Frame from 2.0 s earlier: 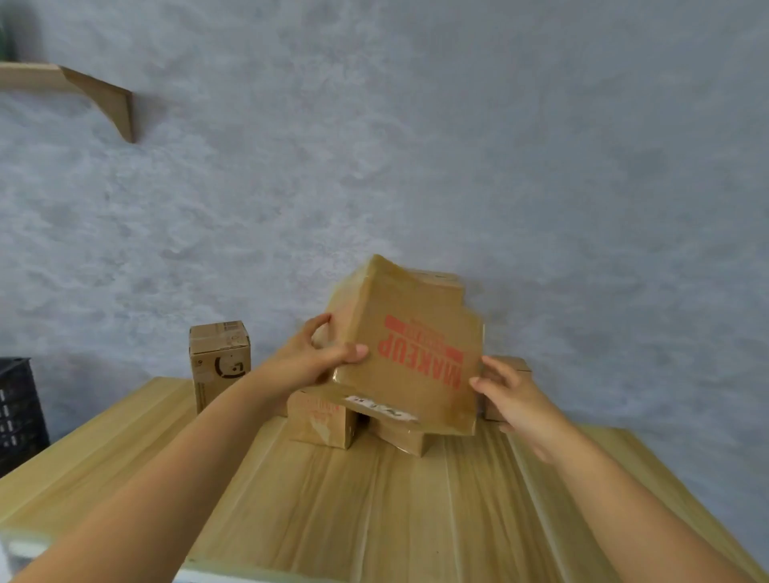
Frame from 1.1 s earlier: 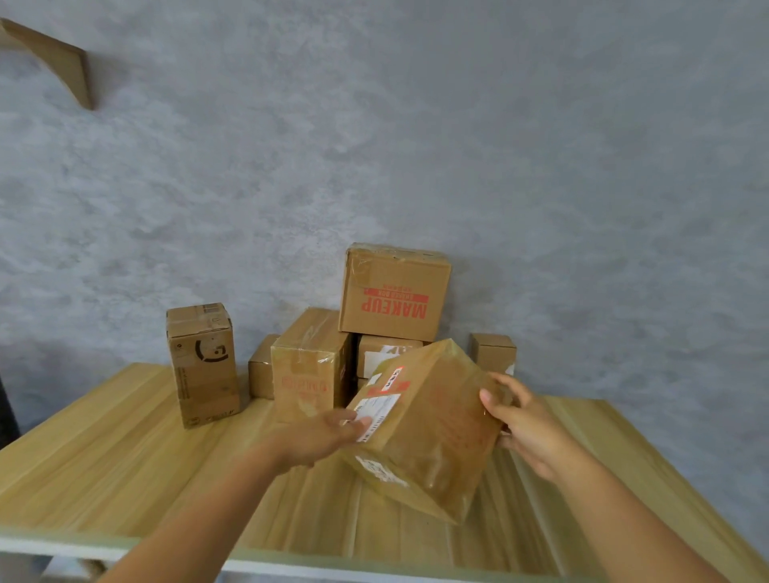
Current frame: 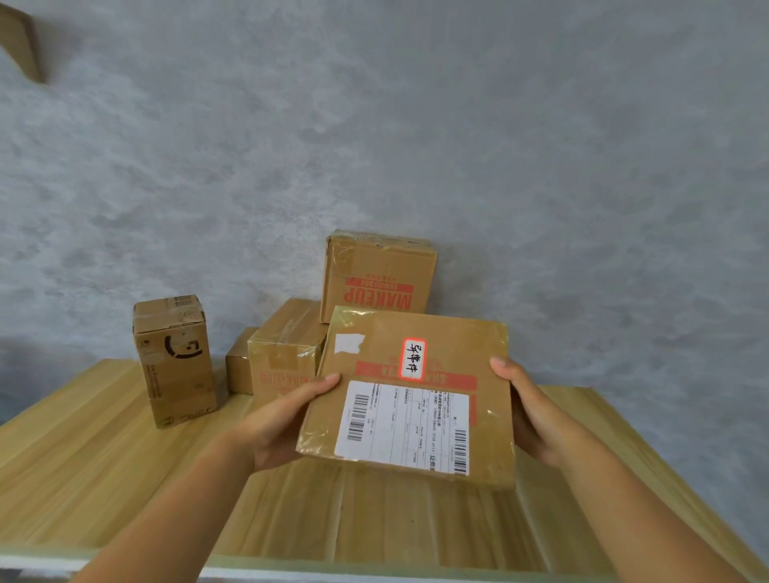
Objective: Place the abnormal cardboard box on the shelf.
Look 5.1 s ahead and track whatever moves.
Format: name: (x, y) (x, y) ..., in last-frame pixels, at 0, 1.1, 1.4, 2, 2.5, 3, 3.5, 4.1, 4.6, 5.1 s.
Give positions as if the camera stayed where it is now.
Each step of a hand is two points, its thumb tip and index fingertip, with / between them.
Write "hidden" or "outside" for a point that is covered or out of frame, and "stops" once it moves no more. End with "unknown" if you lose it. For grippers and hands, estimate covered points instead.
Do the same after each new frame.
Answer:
cardboard box with 异常件 (abnormal) sticker: (408, 394) (453, 335) (474, 357) (678, 445) hidden hidden hidden hidden hidden hidden
left hand: (346, 391)/(365, 397) (364, 316)/(350, 317) (416, 379)/(408, 378) (559, 424)/(560, 429) outside unknown
right hand: (486, 357)/(461, 360) (501, 330)/(493, 334) (529, 348)/(516, 335) outside/(703, 437) unknown

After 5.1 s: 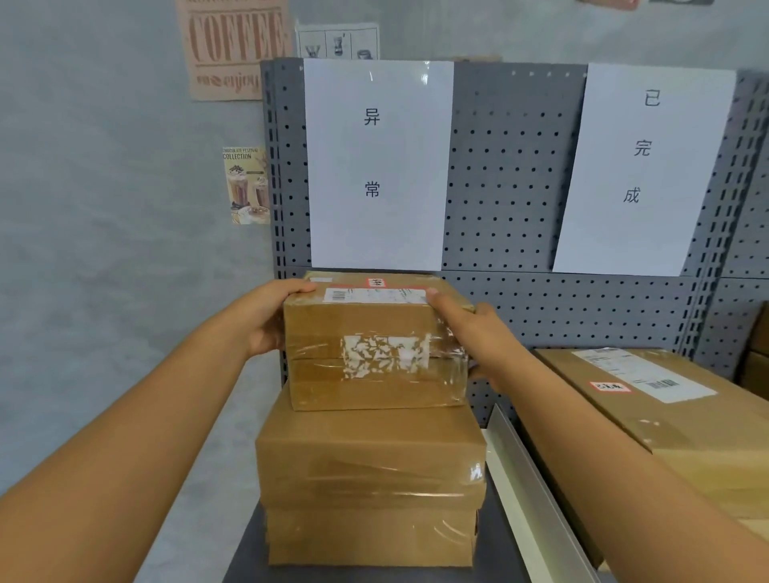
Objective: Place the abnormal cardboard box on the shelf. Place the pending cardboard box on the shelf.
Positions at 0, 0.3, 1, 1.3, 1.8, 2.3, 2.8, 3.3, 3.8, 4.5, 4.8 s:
left hand: (318, 288)/(323, 298) (318, 286)/(324, 297) (183, 324)/(174, 313) outside unknown
right hand: (428, 291)/(458, 310) (420, 290)/(449, 310) (237, 336)/(236, 305) outside unknown

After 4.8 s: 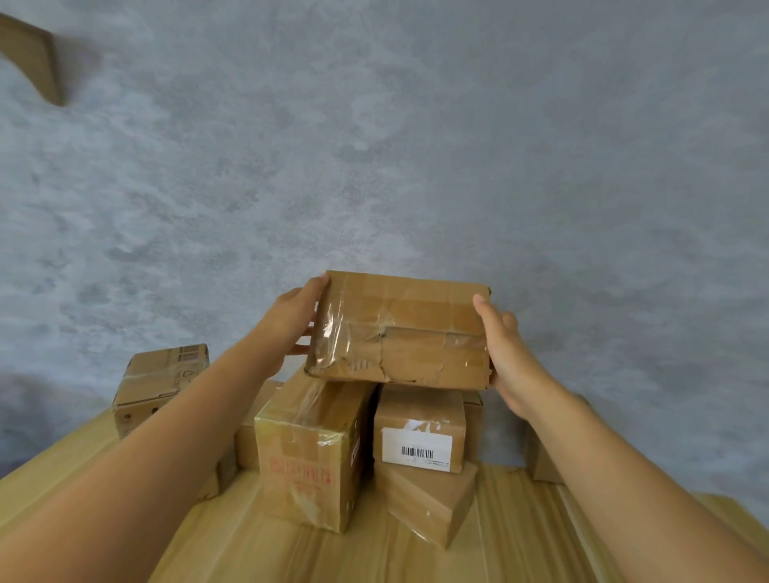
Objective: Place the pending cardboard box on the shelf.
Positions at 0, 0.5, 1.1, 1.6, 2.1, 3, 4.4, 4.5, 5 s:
cardboard box with 待处理 (pending) sticker: (401, 331) (388, 374) (378, 355) (350, 399) (356, 328) outside hidden hidden hidden
left hand: (324, 272)/(332, 295) (331, 335)/(331, 353) (297, 322)/(304, 325) (278, 374)/(323, 377) (298, 307)/(327, 320) outside unknown
right hand: (476, 291)/(474, 314) (449, 348)/(443, 353) (453, 323)/(438, 323) (446, 317)/(427, 325) (435, 314)/(409, 325) outside unknown

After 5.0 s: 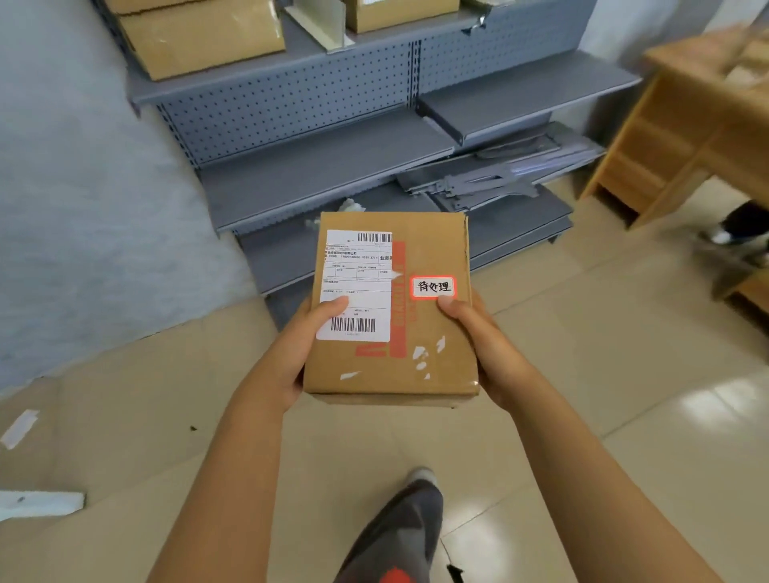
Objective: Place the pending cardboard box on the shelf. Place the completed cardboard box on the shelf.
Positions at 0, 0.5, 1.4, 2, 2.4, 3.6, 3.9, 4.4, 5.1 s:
cardboard box with 待处理 (pending) sticker: (392, 307) (530, 181) outside outside outside outside outside outside hidden
left hand: (348, 301)/(354, 292) (497, 168)/(493, 171) outside outside outside outside outside outside outside
right hand: (437, 298)/(434, 280) (574, 174)/(567, 170) outside outside outside outside outside outside outside

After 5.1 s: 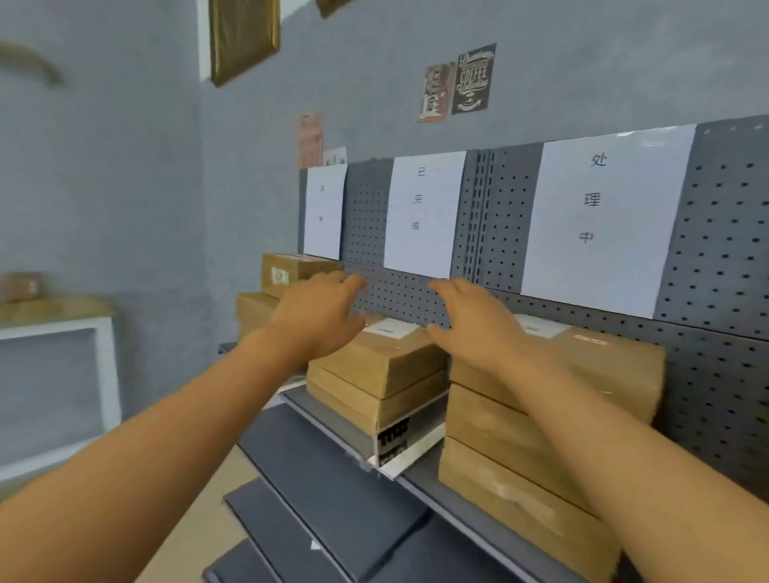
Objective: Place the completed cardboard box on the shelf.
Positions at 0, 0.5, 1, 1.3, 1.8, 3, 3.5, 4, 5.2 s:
left hand: (367, 309)/(366, 277) (169, 323)/(169, 299) (57, 314)/(52, 296) outside outside outside outside outside outside
right hand: (426, 321)/(428, 276) (217, 322)/(218, 295) (113, 317)/(111, 297) (36, 311)/(35, 293) outside outside outside outside outside

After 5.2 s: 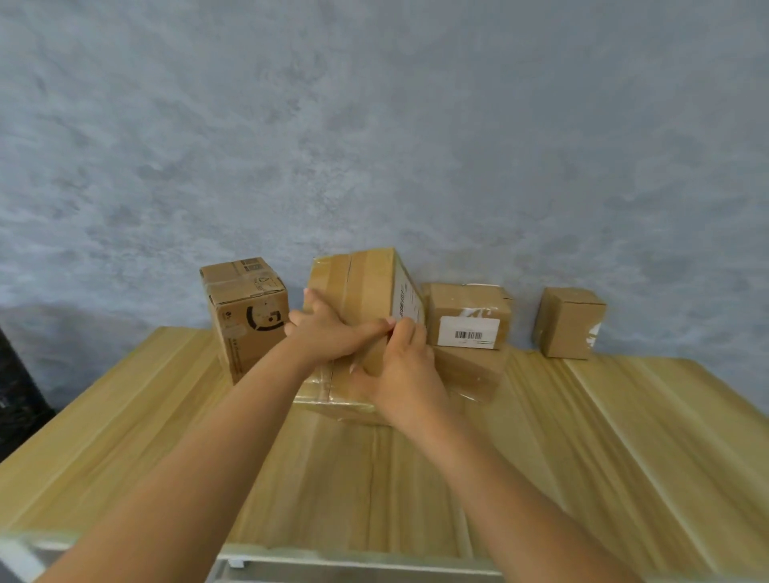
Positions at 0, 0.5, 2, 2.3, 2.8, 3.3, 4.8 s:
cardboard box with 已完成 (completed) sticker: (358, 331) (369, 340) (416, 388) (417, 404) (452, 400) outside hidden
left hand: (396, 319)/(309, 286) (403, 350)/(325, 288) (346, 369)/(335, 359) (385, 413)/(374, 410) (415, 383)/(402, 366) (624, 561)/(587, 506) unknown
right hand: (352, 365)/(385, 329) (393, 379)/(397, 345) (483, 375)/(473, 361) (472, 357)/(479, 358) (518, 384)/(536, 373) outside unknown

